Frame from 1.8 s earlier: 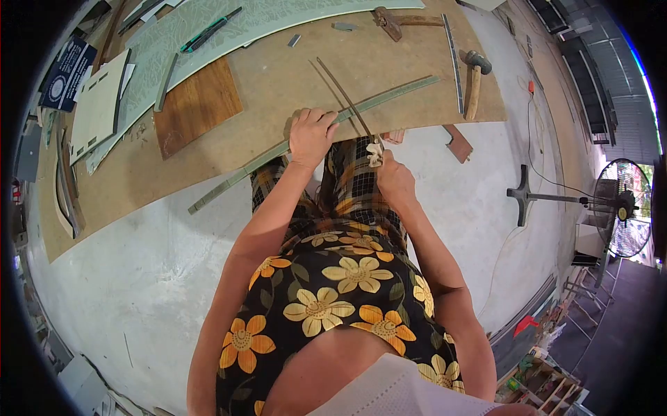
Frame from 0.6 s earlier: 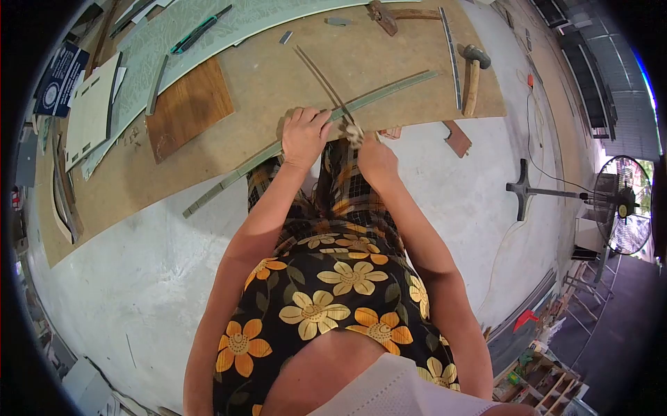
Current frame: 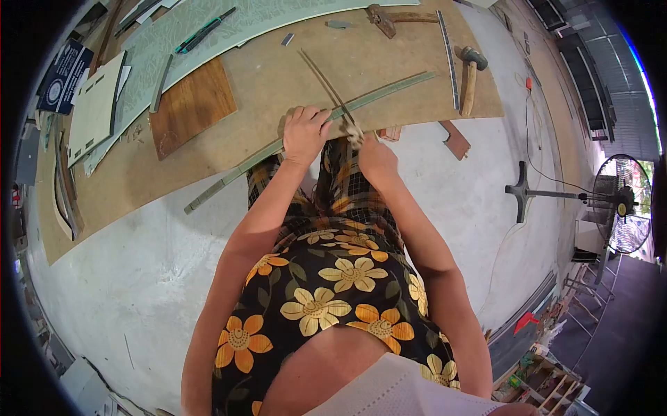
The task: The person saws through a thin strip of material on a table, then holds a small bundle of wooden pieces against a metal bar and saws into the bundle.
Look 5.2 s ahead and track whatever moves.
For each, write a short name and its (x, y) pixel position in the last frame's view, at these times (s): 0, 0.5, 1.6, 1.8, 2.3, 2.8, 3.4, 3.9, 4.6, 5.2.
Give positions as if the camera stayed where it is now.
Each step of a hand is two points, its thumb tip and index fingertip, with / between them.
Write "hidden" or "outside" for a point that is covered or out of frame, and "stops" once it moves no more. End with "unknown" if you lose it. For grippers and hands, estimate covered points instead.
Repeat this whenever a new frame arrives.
hacksaw blade with cloth-wrapped handle: (333, 94) (360, 131) (339, 98) (338, 100) (330, 90) (332, 95) (329, 90) (337, 101) (353, 96) (340, 104)
long thin green strip: (303, 133) (302, 134) (282, 134) stops
right hand: (367, 147)/(368, 143) (391, 195)/(394, 189) (370, 157)/(373, 153) (370, 155)/(372, 152) (363, 143)/(365, 140) (366, 150)/(369, 145) (362, 145)/(364, 140) (367, 159)/(369, 154) (382, 168)/(384, 165) (371, 164)/(373, 161)

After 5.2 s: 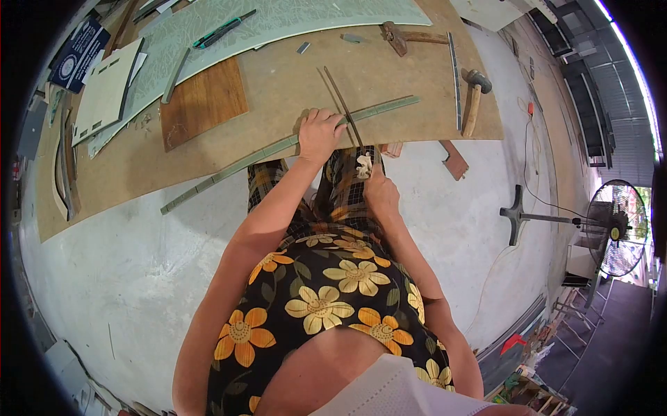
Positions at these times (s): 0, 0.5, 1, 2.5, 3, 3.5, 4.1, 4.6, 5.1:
hacksaw blade with cloth-wrapped handle: (348, 115) (342, 103) (350, 120) (335, 111) (335, 113) (338, 119) (327, 98) (330, 98) (368, 124)
right hand: (373, 176)/(375, 174) (366, 161)/(369, 159) (371, 188)/(375, 182) (355, 175)/(361, 171) (357, 176)/(362, 173) (361, 180)/(365, 178) (352, 157)/(354, 156) (354, 162)/(356, 159) (371, 197)/(378, 193)

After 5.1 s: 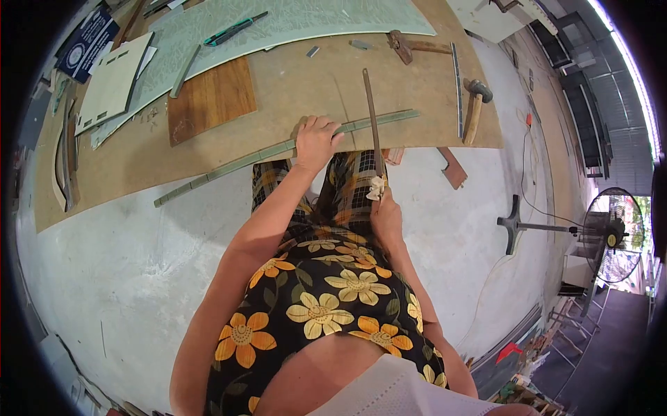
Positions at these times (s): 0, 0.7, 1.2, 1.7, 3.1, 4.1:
hacksaw blade with cloth-wrapped handle: (374, 128) (347, 127) (338, 109) (378, 108) (386, 94) (388, 94)
left hand: (339, 137)/(337, 126) (340, 137)/(338, 127) (341, 137)/(338, 128) (338, 141)/(337, 125) (317, 147)/(312, 134) (316, 148)/(312, 135)
right hand: (375, 200)/(381, 196) (363, 192)/(368, 191) (359, 173)/(363, 168) (372, 174)/(376, 163) (371, 159)/(377, 144) (372, 161)/(380, 148)

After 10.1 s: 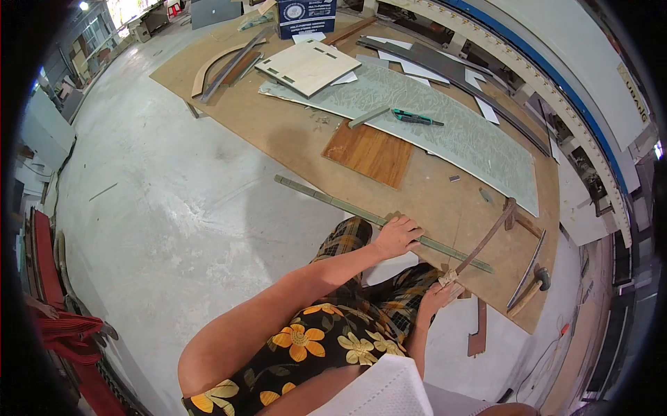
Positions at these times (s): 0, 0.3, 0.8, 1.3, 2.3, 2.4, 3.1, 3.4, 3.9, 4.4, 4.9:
hacksaw blade with cloth-wrapped handle: (484, 243) (484, 241) (483, 240) (482, 241) (482, 244) (482, 245) (485, 251) (495, 264) (498, 272) (482, 252) (462, 244)
long thin green strip: (389, 226) (388, 224) (388, 224) (388, 224) (387, 224) (387, 224) (390, 224) (387, 231) (404, 225) (411, 224) (413, 228)
left hand: (416, 246)/(421, 233) (416, 245)/(421, 233) (417, 246)/(421, 234) (417, 246)/(421, 234) (417, 246)/(419, 235) (417, 246)/(420, 235) (415, 244)/(418, 234) (411, 242)/(412, 233) (416, 228)/(418, 217) (431, 240)/(436, 232) (442, 247)/(449, 237)
right hand: (441, 283)/(451, 277) (440, 283)/(449, 277) (440, 283)/(450, 276) (440, 283)/(449, 277) (442, 282)/(451, 274) (442, 282)/(450, 275) (444, 280)/(447, 276) (448, 283)/(448, 279) (451, 288)/(449, 283) (443, 294)/(446, 293) (438, 289)/(445, 288)

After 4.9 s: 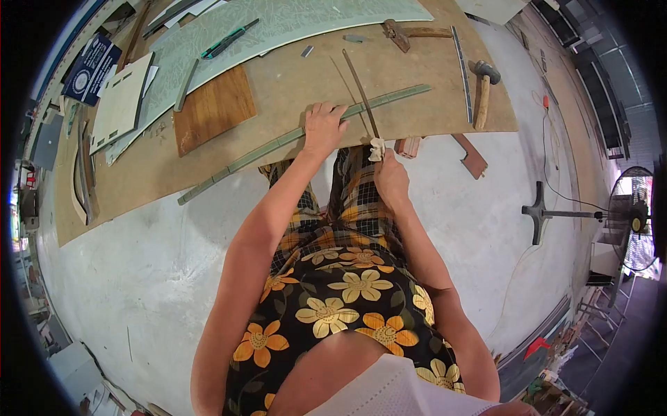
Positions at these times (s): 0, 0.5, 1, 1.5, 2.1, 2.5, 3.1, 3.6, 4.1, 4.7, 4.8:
hacksaw blade with cloth-wrapped handle: (365, 102) (357, 101) (348, 82) (350, 86) (372, 113) (387, 100) (378, 108) (377, 105) (375, 102) (382, 121) (387, 134)
left hand: (346, 123)/(344, 108) (353, 116)/(349, 108) (353, 116)/(349, 109) (353, 115)/(350, 108) (350, 118)/(346, 110) (345, 123)/(341, 112) (360, 117)/(359, 106) stops
right hand: (379, 162)/(385, 155) (380, 160)/(386, 155) (373, 139)/(376, 138) (374, 141)/(377, 138) (392, 172)/(396, 169) (401, 167)/(405, 151) (401, 170)/(403, 152) (397, 166)/(396, 152) (393, 169)/(395, 137) (399, 188)/(401, 156) (404, 205)/(405, 172)

